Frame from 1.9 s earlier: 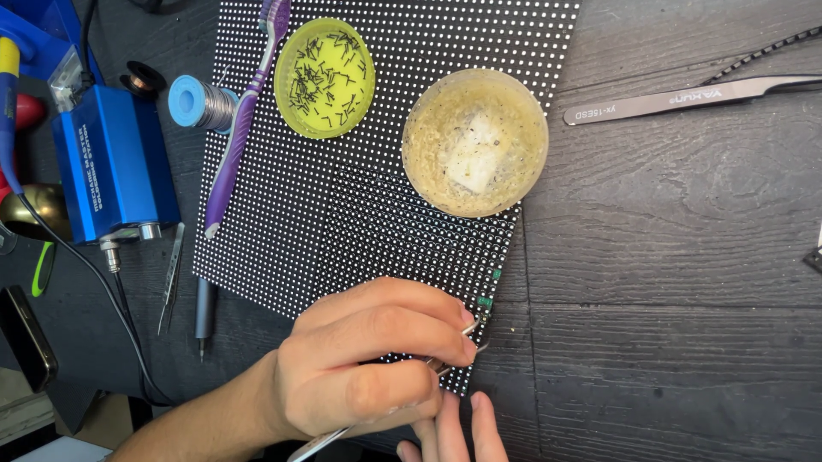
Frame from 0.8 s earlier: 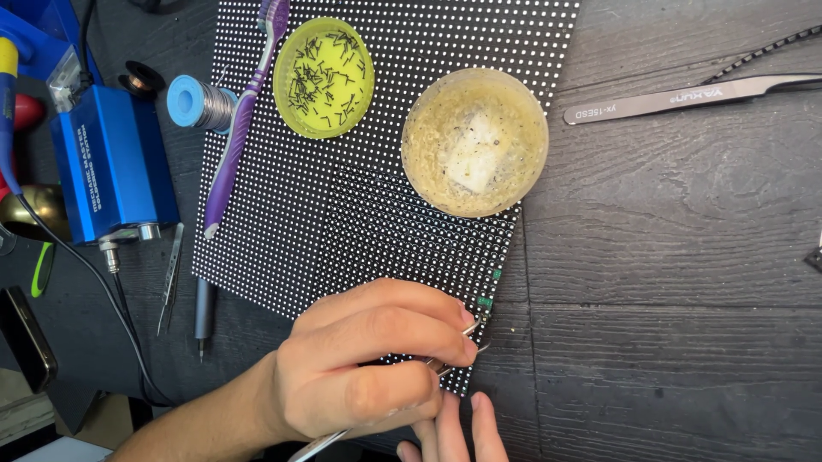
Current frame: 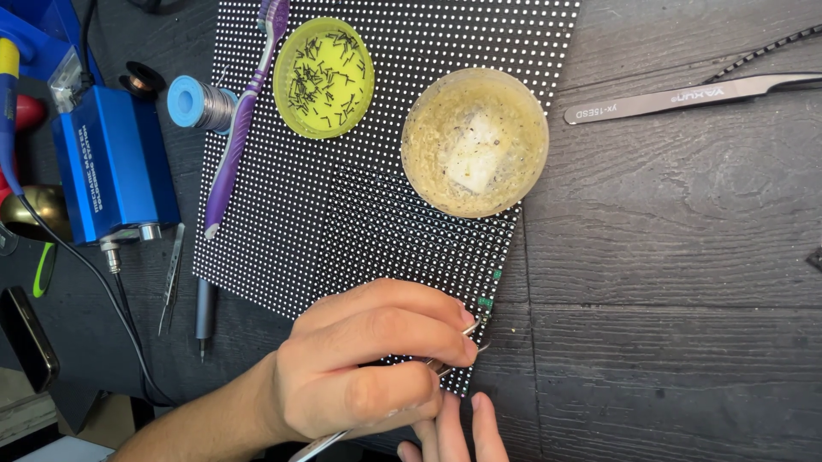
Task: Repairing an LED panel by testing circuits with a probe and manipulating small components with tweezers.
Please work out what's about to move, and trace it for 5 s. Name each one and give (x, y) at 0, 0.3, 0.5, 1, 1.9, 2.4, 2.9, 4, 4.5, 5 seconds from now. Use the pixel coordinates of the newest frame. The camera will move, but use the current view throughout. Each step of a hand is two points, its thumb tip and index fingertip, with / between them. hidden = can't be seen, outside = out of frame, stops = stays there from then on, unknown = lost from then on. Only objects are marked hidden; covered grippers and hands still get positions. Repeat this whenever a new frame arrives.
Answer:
right hand: (458, 441)/(443, 393) (453, 438)/(437, 396) (463, 441)/(449, 394) (457, 444)/(442, 398) (443, 440)/(433, 398) (442, 437)/(431, 397) (441, 440)/(427, 399) (453, 437)/(438, 394) (443, 438)/(431, 398) (439, 440)/(427, 399)

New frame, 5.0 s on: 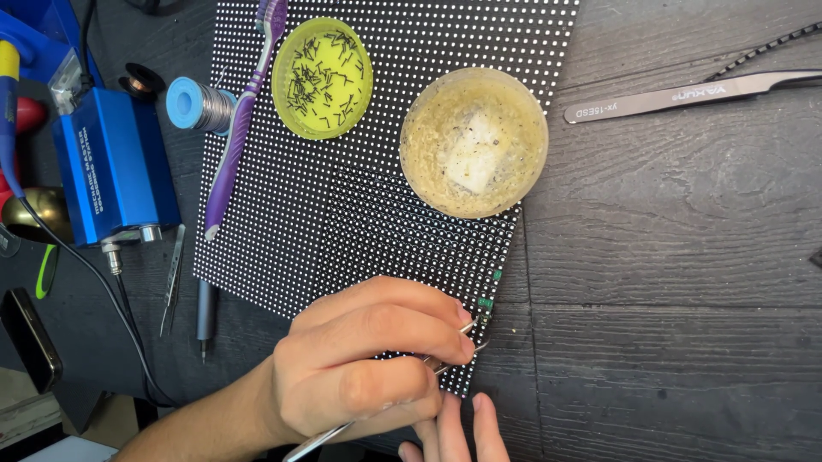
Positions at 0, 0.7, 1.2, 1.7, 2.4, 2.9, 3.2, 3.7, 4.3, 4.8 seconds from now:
left hand: (445, 386)/(417, 383) (445, 391)/(421, 387) (451, 387)/(419, 385) (448, 384)/(418, 384) (448, 383)/(417, 383) (447, 378)/(416, 383) (451, 377)/(415, 385) (451, 372)/(417, 385) (449, 368)/(418, 384) (447, 383)/(420, 385)
right hand: (440, 440)/(428, 399) (440, 439)/(433, 398) (458, 447)/(444, 401) (442, 445)/(434, 401) (455, 445)/(441, 400) (457, 447)/(445, 400) (449, 451)/(445, 402) (458, 442)/(443, 398) (456, 443)/(443, 400) (447, 445)/(437, 399)

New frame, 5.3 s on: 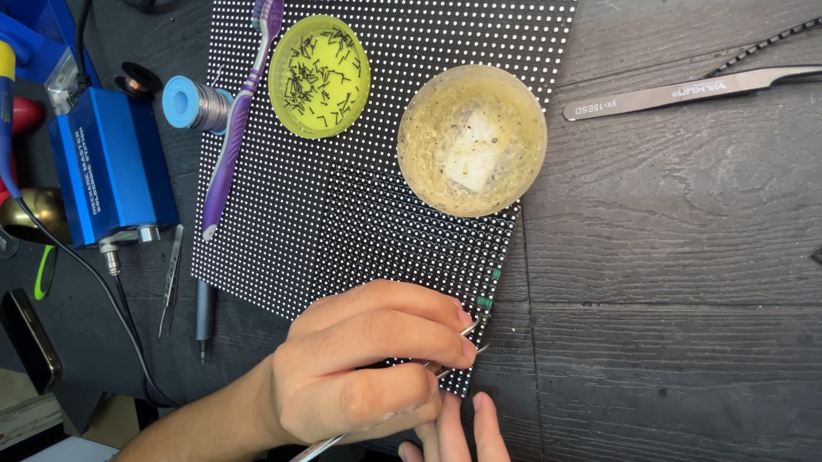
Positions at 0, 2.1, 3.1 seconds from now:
right hand: (444, 444)/(431, 399) (451, 441)/(437, 397) (425, 458)/(416, 409)

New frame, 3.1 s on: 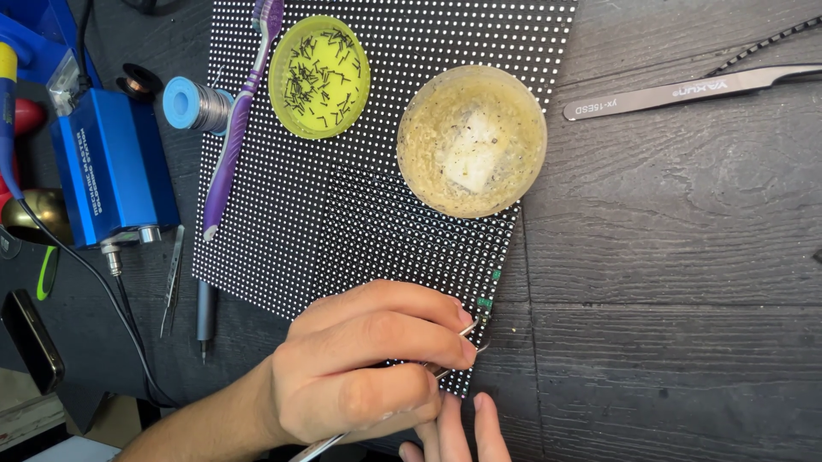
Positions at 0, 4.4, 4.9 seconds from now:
right hand: (426, 458)/(417, 408) (446, 446)/(438, 399) (438, 461)/(430, 411)

